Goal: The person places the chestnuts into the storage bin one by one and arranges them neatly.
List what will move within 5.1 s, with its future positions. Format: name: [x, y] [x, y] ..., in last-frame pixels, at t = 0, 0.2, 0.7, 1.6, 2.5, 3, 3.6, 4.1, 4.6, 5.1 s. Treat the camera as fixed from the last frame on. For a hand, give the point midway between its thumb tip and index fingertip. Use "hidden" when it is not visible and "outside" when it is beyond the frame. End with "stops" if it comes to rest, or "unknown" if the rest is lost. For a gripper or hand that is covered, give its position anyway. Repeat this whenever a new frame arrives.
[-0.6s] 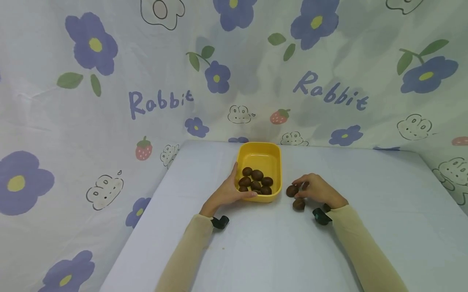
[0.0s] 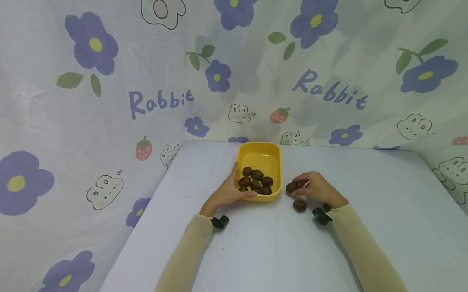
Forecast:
brown chestnut: [291, 187] [291, 184] [291, 175] [273, 150] [254, 148] [250, 155] [250, 161] stops
right hand: [285, 190] [286, 187] [286, 177] [268, 151] [248, 150] [244, 156] [244, 164] [246, 159] [269, 149] [311, 162]

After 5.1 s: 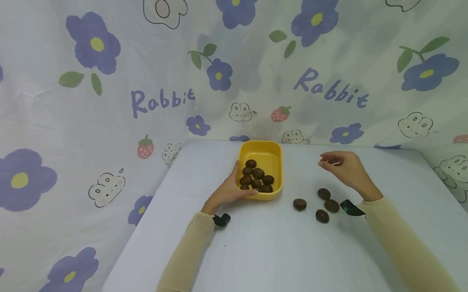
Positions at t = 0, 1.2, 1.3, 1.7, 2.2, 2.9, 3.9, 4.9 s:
brown chestnut: [332, 206] [332, 206] [332, 203] [332, 204] [334, 200] [318, 171] [286, 156] [268, 164]
right hand: [314, 161] [331, 203] [330, 205] [328, 207] [330, 204] [315, 173] [282, 157] [263, 165]

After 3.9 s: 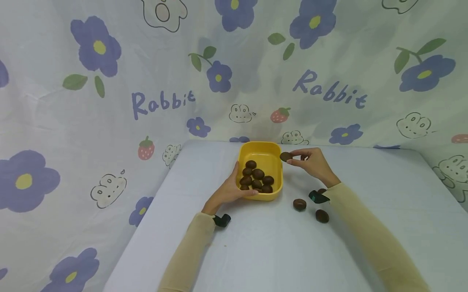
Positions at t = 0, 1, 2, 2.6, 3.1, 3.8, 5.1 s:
brown chestnut: [286, 157] [268, 165] [265, 168] stops
right hand: [282, 158] [263, 166] [259, 169] [267, 158] [302, 157] [321, 181] [316, 195]

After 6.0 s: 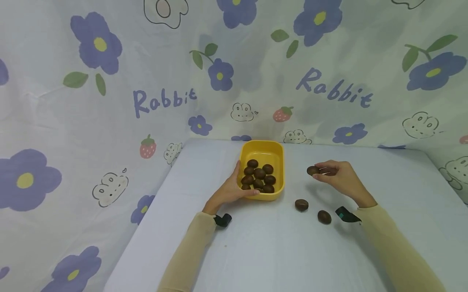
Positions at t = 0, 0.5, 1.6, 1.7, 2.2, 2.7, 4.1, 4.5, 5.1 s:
brown chestnut: [313, 170] [297, 162] [276, 167] [276, 168] [273, 170] [272, 172] stops
right hand: [308, 172] [292, 162] [267, 169] [267, 170] [266, 172] [265, 173] [316, 168] [333, 183] [323, 211]

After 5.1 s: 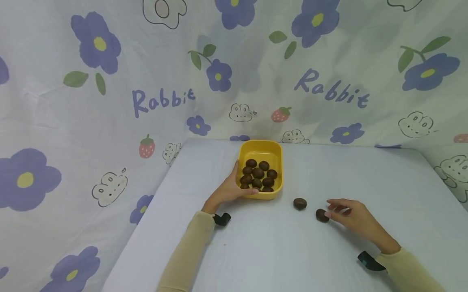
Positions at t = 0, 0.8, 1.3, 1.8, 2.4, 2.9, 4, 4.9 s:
brown chestnut: [322, 215] [321, 215] [323, 203] [318, 177] [302, 155] [287, 149] [270, 157] [268, 161]
right hand: [321, 209] [315, 219] [319, 207] [314, 180] [296, 154] [282, 150] [263, 158] [261, 161]

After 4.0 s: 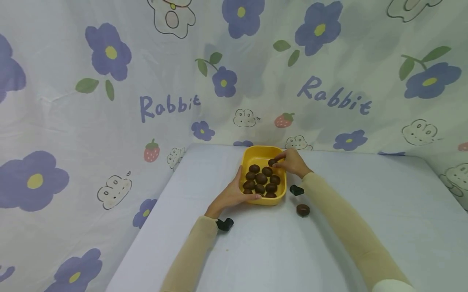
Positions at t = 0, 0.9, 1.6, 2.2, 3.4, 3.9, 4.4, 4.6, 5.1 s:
right hand: [266, 163] [264, 166] [272, 154] [305, 161] [307, 202] [301, 208] [298, 211] [296, 211] [297, 205]

